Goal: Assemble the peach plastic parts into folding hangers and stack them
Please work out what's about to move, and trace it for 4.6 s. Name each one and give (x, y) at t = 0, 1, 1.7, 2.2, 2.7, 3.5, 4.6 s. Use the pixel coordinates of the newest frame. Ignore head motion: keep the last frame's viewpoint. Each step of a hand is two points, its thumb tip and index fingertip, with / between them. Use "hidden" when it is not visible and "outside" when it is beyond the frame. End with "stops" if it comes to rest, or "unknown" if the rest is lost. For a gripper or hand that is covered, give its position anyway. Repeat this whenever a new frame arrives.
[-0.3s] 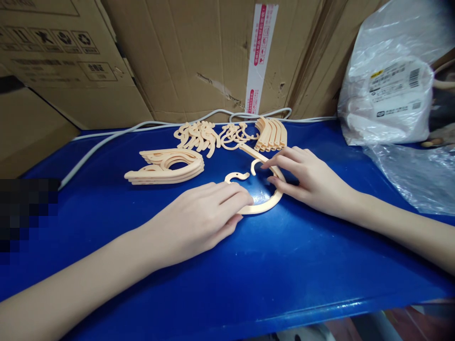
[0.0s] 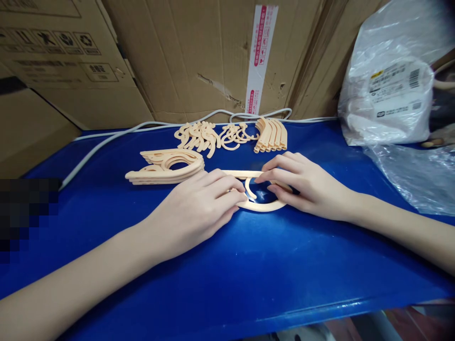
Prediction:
peach folding hanger: (247, 191) (250, 215) (251, 216) (253, 235) (236, 235) (229, 201) (229, 191)
small curved peach hanger clip: (230, 178) (231, 179) (297, 161) (280, 202) (268, 194) (271, 166) (272, 182)
left hand: (240, 202)/(243, 202) (248, 239)/(259, 232) (244, 236)/(260, 230) (227, 196)/(240, 199) (236, 216)/(222, 212) (247, 215)/(242, 201) (244, 204)/(237, 204)
right hand: (271, 187)/(257, 185) (262, 192)/(244, 182) (296, 135)/(288, 141) (267, 216)/(259, 211) (268, 196)/(251, 189) (274, 174)/(261, 171) (264, 191)/(262, 193)

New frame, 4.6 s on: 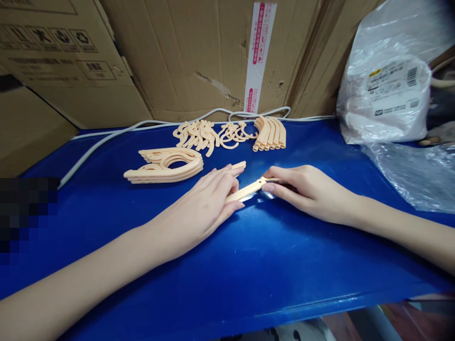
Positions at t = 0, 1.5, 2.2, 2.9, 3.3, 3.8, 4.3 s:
peach folding hanger: (227, 189) (228, 190) (228, 191) (227, 195) (228, 196) (227, 197) (225, 201)
small curved peach hanger clip: (270, 180) (268, 183) (272, 188) (274, 196) (276, 198) (279, 196) (286, 207)
left hand: (243, 202)/(236, 201) (241, 203)/(247, 194) (242, 204)/(249, 194) (242, 206)/(249, 197) (241, 208)/(245, 207) (241, 208)/(247, 207) (230, 198)/(240, 191)
right hand: (262, 189)/(261, 191) (268, 191)/(264, 187) (269, 192)/(266, 185) (268, 198)/(258, 191) (266, 200)/(260, 193) (264, 201)/(264, 194) (268, 225)/(284, 216)

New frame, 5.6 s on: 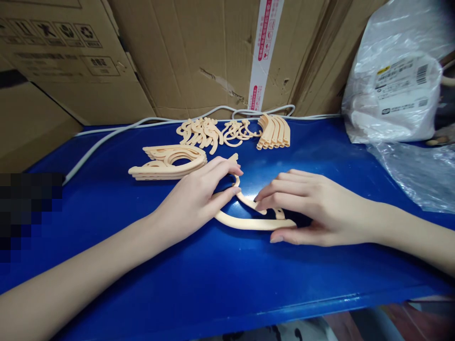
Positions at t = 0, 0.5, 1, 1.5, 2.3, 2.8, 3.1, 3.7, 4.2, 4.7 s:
peach folding hanger: (238, 203) (241, 205) (241, 197) (243, 199) (251, 202) (255, 200) (254, 200) (248, 179) (249, 175) (166, 147)
small curved peach hanger clip: (264, 207) (266, 220) (260, 203) (251, 201) (261, 198) (244, 184) (250, 187) (243, 165) (242, 162) hidden
left hand: (238, 187)/(242, 178) (240, 192)/(245, 182) (243, 197)/(249, 188) (227, 179)/(247, 182) (230, 187)/(244, 178) (246, 216)/(251, 176) (254, 225)/(250, 172) (247, 202)/(244, 159) (238, 192)/(243, 152) (159, 161)/(158, 125)
right hand: (271, 239)/(263, 217) (272, 245)/(256, 232) (272, 214)/(259, 211) (274, 191)/(260, 190) (271, 194)/(260, 183) (274, 245)/(243, 190) (272, 226)/(250, 181) (274, 168)/(292, 184) (283, 162)/(281, 184) (270, 205)/(253, 172)

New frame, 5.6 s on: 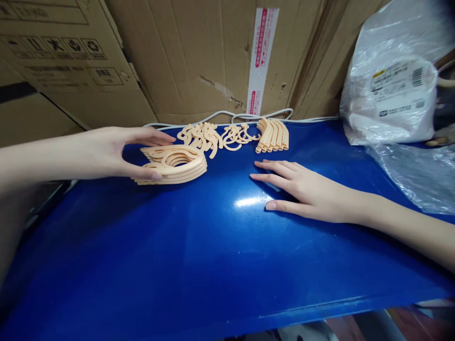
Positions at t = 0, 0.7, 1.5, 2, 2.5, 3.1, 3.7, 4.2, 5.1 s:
pair of curved peach hanger arms: (282, 134) (282, 134) (282, 134) (282, 134) (282, 134) (282, 134) (282, 134) (283, 132) (257, 189)
left hand: (169, 169)/(169, 142) (169, 170)/(170, 142) (168, 171)/(171, 142) (169, 172)/(173, 142) (168, 167)/(169, 132) (248, 212)/(249, 178) (245, 210)/(247, 179) (243, 209)/(245, 178) (247, 203)/(240, 168)

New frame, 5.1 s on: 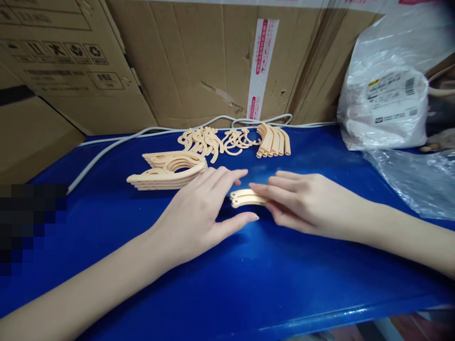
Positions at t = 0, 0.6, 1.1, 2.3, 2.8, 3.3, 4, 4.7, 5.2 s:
pair of curved peach hanger arms: (262, 197) (259, 205) (259, 212) (262, 217) stops
peach hanger hook: hidden hidden hidden (243, 140) (239, 140) (240, 140) (244, 131) (267, 177) (271, 179)
left hand: (254, 212)/(246, 177) (238, 210)/(235, 208) (238, 220)/(234, 215) (243, 226)/(236, 218) (242, 224)/(235, 217) (241, 224)/(234, 219) (240, 225)/(234, 220) (240, 222)/(232, 216) (242, 222)/(233, 215)
right hand: (267, 206)/(254, 195) (274, 215)/(266, 208) (274, 219)/(270, 213) (254, 149)/(253, 143) (237, 144)/(242, 141) (238, 141)/(243, 143) (242, 132)/(250, 135) (267, 190)/(278, 193) (268, 188)/(287, 195)

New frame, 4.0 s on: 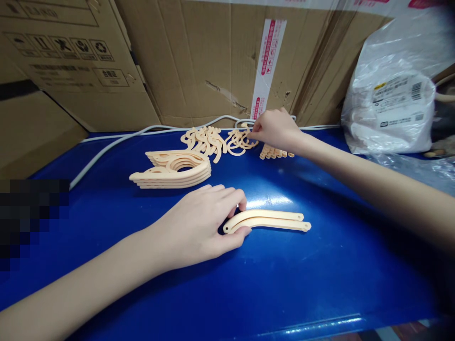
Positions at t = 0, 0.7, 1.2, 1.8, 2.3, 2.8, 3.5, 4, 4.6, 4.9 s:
peach hanger hook: (249, 131) (273, 179) (277, 181) (281, 182) (283, 183) (289, 184) (291, 178) (292, 179) stops
small curved peach hanger clip: hidden hidden hidden hidden hidden hidden (214, 131) (215, 120) (246, 183) (245, 183)
left hand: (246, 227)/(239, 221) (245, 223)/(238, 218) (248, 224)/(238, 217) (250, 225)/(239, 219) (254, 228)/(239, 217) (229, 120)/(203, 124) (224, 135)/(201, 138) (233, 121)/(211, 127) (267, 180)/(247, 177) (262, 178)/(243, 174)
right hand: (247, 132)/(255, 135) (273, 192)/(284, 195) (273, 190)/(294, 197) (270, 189)/(289, 195) (271, 188)/(285, 195) (286, 181)/(294, 189) (289, 177)/(295, 187) (289, 178)/(294, 188) (288, 180)/(295, 189) (287, 181)/(294, 190)

